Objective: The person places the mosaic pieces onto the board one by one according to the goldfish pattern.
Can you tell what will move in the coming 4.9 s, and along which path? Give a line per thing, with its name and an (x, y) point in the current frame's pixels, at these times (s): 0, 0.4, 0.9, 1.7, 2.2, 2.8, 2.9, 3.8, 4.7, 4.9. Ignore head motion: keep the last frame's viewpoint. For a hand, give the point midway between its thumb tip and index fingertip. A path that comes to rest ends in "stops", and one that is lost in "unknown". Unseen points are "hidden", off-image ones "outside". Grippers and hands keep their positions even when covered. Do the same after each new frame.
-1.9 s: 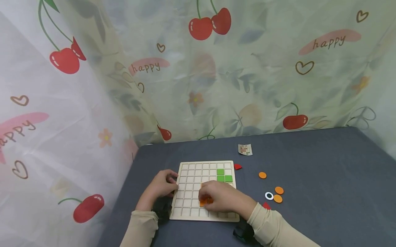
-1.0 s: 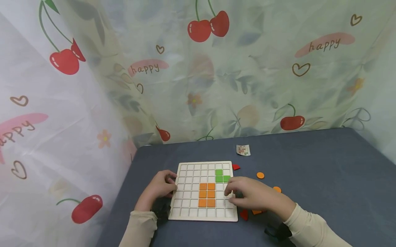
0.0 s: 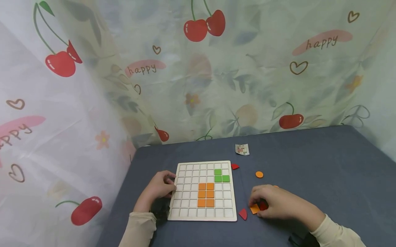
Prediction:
orange square tile: (254, 209) (254, 209) (255, 210) (240, 202) (227, 196) (218, 195) (215, 194) (194, 186) stops
right hand: (251, 208) (251, 208) (251, 208) (237, 202) (225, 194) (216, 193) (215, 193) (194, 186) (206, 182) (220, 182)

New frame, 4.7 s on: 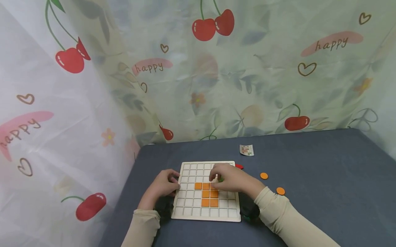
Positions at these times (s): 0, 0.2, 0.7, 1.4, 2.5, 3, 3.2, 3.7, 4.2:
white and black eye disc: (270, 197) (270, 197) (270, 197) (270, 197) (270, 196) (267, 194) (257, 190) (209, 188) (197, 193)
right hand: (211, 182) (224, 182) (259, 172) (259, 175) (263, 192) (263, 193) (255, 189) (210, 188) (197, 192)

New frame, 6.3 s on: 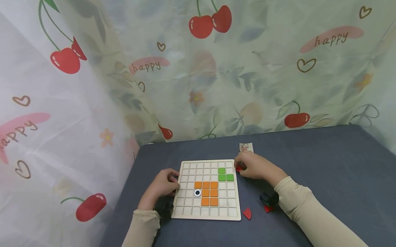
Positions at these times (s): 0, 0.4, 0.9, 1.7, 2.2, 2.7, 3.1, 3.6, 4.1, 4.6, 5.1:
red quarter-circle tile: (239, 169) (230, 181) (205, 178) (199, 176) stops
right hand: (236, 168) (228, 180) (204, 178) (198, 176) (197, 177) (197, 177) (209, 172) (239, 197) (247, 216) (244, 218) (243, 219)

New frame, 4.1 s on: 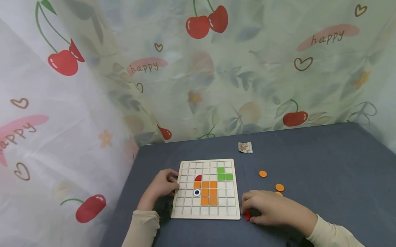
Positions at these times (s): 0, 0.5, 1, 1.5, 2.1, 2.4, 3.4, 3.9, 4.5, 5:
red quarter-circle tile: (247, 215) (245, 219) (245, 219) (225, 201) (221, 201) stops
right hand: (245, 215) (243, 217) (242, 218) (223, 202) (219, 202) (220, 201) (249, 198) (267, 205) (257, 212) (260, 214)

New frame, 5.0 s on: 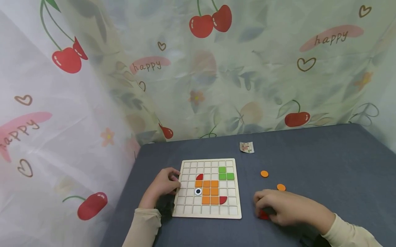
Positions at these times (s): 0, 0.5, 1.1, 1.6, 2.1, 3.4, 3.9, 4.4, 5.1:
red quarter-circle tile: (264, 215) (257, 219) (218, 204) (199, 198) stops
orange disc: (280, 196) (280, 196) (280, 196) (280, 196) (280, 196) hidden (279, 196) (270, 193) (193, 197)
right hand: (261, 214) (253, 217) (216, 204) (199, 198) (200, 199) (250, 188) (270, 196) (263, 193) (190, 197)

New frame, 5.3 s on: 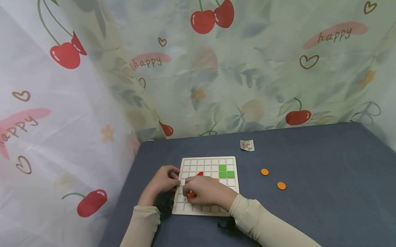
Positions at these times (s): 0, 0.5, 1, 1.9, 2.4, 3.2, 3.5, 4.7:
orange disc: (282, 186) (282, 186) (282, 186) (282, 186) (282, 186) (262, 181) (236, 179) (183, 190)
right hand: (188, 195) (187, 197) (188, 197) (259, 178) (276, 185) (258, 180) (234, 178) (184, 189)

